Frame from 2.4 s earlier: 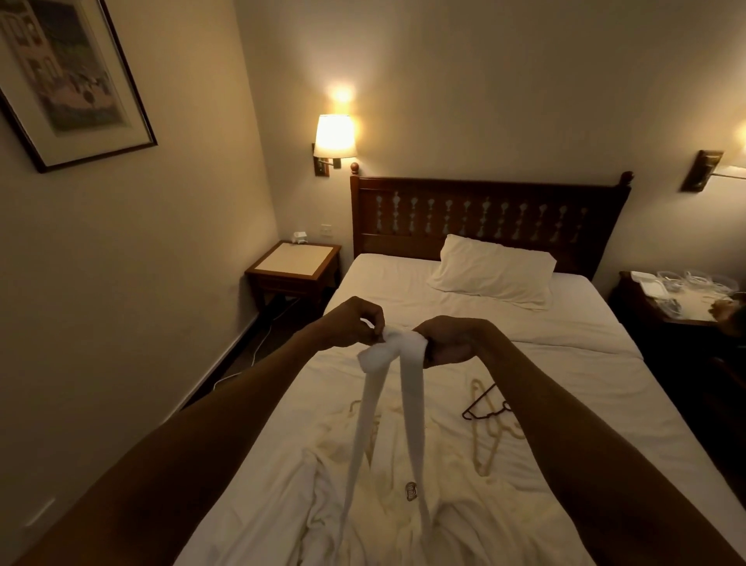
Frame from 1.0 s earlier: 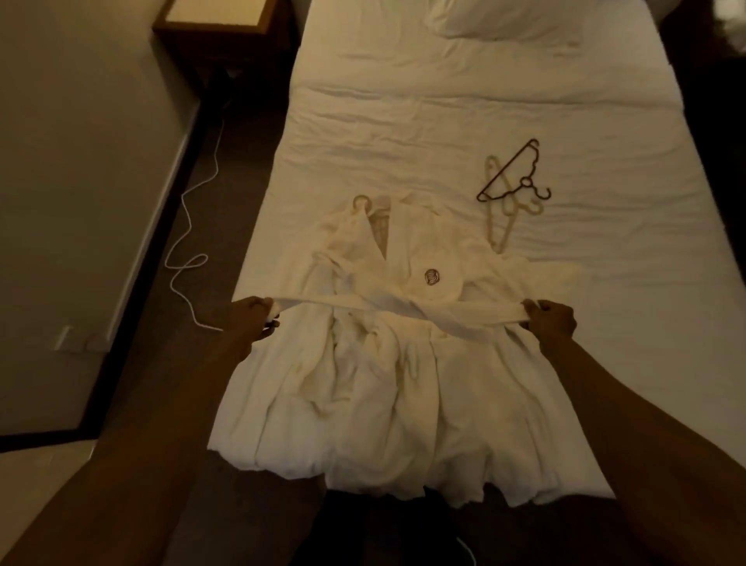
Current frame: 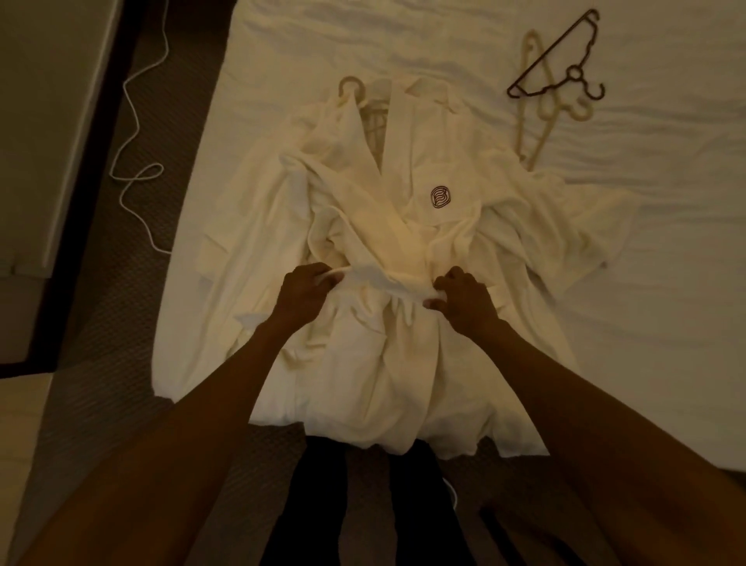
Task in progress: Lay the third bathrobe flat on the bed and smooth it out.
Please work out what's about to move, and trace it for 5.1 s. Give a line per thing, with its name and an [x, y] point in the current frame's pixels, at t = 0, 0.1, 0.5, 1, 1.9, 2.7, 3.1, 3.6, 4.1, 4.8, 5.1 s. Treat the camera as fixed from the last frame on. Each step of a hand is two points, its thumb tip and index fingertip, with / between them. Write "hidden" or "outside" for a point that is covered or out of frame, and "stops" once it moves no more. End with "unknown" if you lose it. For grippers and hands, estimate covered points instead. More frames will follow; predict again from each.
white bathrobe with logo: [390, 268] [391, 268] [392, 273] [396, 274] [397, 274] [396, 272] [401, 270] [418, 280] [423, 283] [415, 280] [413, 281]
white bathrobe belt: [382, 284] [381, 285] [392, 287] [399, 305] [397, 294] [395, 293] [401, 288] [433, 252] [438, 243] [413, 231] [412, 232]
left hand: [341, 273]/[336, 286] [330, 276]/[327, 291] [317, 281]/[315, 290] [328, 320]/[320, 296] [255, 284]/[256, 288] [328, 280]/[342, 281] [302, 271]/[314, 275] [438, 225]/[422, 211] [409, 257]/[423, 243] [405, 229]/[387, 228] [398, 216]/[394, 223]
right hand: [424, 302]/[437, 288] [426, 304]/[441, 296] [459, 293]/[479, 297] [466, 329]/[474, 289] [537, 306]/[555, 307] [465, 266]/[455, 281] [503, 279]/[498, 284] [479, 193]/[471, 200] [442, 198]/[435, 215] [419, 219]/[431, 242] [423, 214]/[421, 203]

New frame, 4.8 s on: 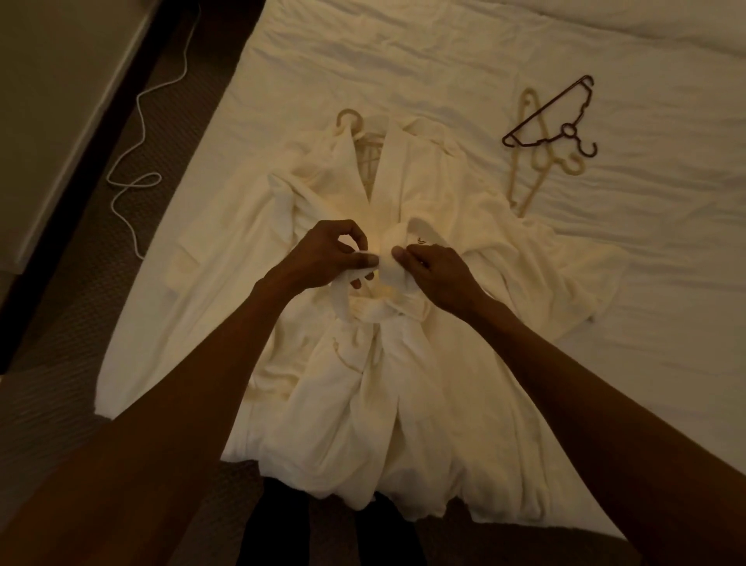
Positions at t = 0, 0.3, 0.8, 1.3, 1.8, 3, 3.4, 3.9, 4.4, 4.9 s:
white bathrobe with logo: [385, 315] [382, 316] [380, 315] [383, 318] [388, 329] [359, 346] [380, 326] [391, 313] [379, 289] [369, 252]
white bathrobe belt: [388, 263] [388, 263] [382, 266] [390, 269] [382, 276] [365, 315] [381, 311] [389, 307] [374, 307] [374, 307]
left hand: [379, 260]/[362, 257] [374, 246]/[369, 252] [367, 240]/[365, 239] [352, 279]/[375, 274] [368, 266]/[366, 268] [234, 305]/[225, 306] [245, 308]/[229, 308] [368, 337]/[356, 308] [347, 196]/[338, 206] [341, 110]/[337, 105]
right hand: [396, 250]/[407, 276] [400, 246]/[400, 235] [380, 275]/[387, 271] [406, 250]/[398, 255] [394, 274]/[419, 294] [499, 317]/[522, 336] [530, 324]/[547, 342] [425, 301]/[425, 291] [424, 211]/[426, 204] [390, 142]/[393, 130]

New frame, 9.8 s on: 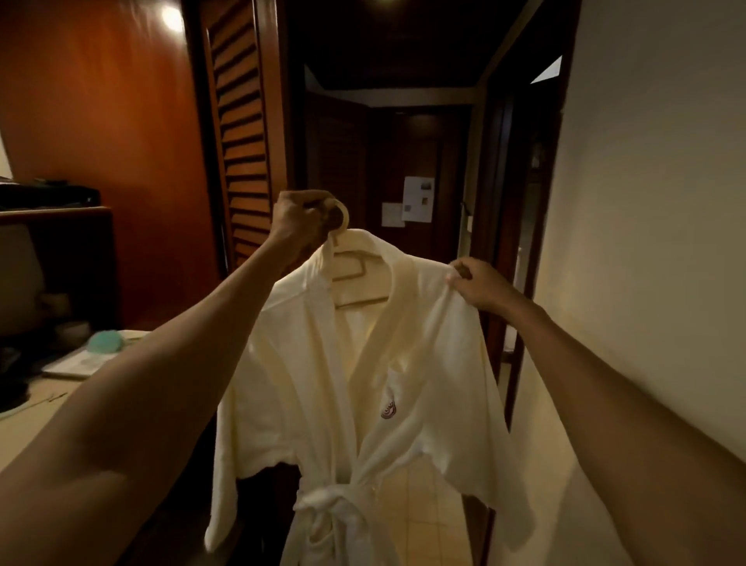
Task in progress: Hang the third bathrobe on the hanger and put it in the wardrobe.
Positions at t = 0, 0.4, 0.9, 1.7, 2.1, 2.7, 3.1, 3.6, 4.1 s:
white bathrobe with logo: [356, 408] [383, 355] [382, 312] [325, 277] [298, 259] [263, 235] [260, 232] [258, 241] [267, 244]
white bathrobe belt: [332, 502] [364, 387] [343, 326] [326, 278] [299, 269] [261, 257] [252, 253] [249, 259] [261, 257]
beige plastic hanger: [346, 266] [389, 254] [378, 237] [320, 224] [288, 213] [251, 188] stops
left hand: [322, 214]/[328, 203] [381, 214]/[385, 213] [370, 207]/[372, 207] [313, 203]/[316, 202] [280, 191]/[279, 191] [249, 196]/[246, 195] [251, 197]/[247, 191] [245, 203]/[241, 198] [249, 203]/[250, 205]
right hand: [444, 274]/[444, 272] [408, 251]/[403, 244] [388, 229]/[390, 231] [329, 221]/[332, 223] [300, 212]/[302, 217] [265, 186]/[268, 185] [265, 182]/[267, 183] [255, 187]/[256, 186] [261, 191]/[260, 190]

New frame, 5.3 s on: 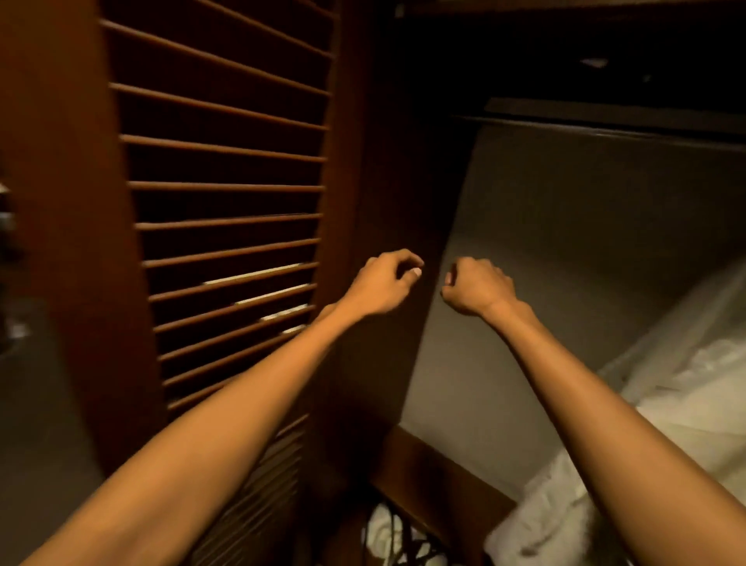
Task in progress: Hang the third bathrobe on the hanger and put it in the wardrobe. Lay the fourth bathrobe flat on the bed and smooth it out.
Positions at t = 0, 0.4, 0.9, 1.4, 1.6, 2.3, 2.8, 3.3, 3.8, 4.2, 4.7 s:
left hand: [421, 270]/[425, 265] [140, 297]/[155, 283] outside outside outside outside outside outside outside outside outside
right hand: [445, 285]/[450, 279] [109, 428]/[127, 417] outside outside outside outside outside outside outside outside outside

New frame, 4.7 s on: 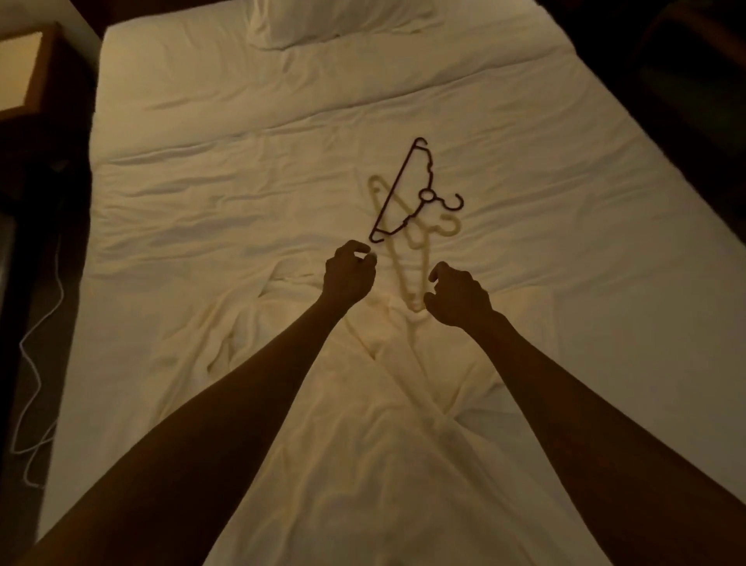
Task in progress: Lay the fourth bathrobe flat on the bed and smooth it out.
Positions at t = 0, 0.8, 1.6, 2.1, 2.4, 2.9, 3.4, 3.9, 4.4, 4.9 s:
dark brown plastic hanger: [411, 193] [401, 199] [306, 294] [289, 360] [267, 339] [259, 340] [252, 324] [249, 310] [250, 294] [283, 302]
plain white bathrobe: [379, 438] [379, 438] [379, 438] [379, 438] [379, 438] [300, 411] [300, 397] [300, 384] [302, 381] [304, 387]
left hand: [374, 254]/[371, 253] [368, 247]/[371, 251] [280, 417]/[281, 415] [245, 325]/[249, 319] [247, 310]/[250, 311] [258, 311]/[252, 313] [259, 296]/[256, 293] [255, 282]/[253, 280] [252, 263]/[248, 263] [270, 271]/[265, 277]
right hand: [425, 295]/[435, 280] [415, 272]/[423, 261] [323, 295]/[317, 302] [290, 328]/[287, 340] [297, 309]/[297, 312] [303, 274]/[291, 277] [291, 263]/[291, 265] [290, 253]/[289, 255] [290, 255]/[290, 254] [308, 269]/[321, 264]

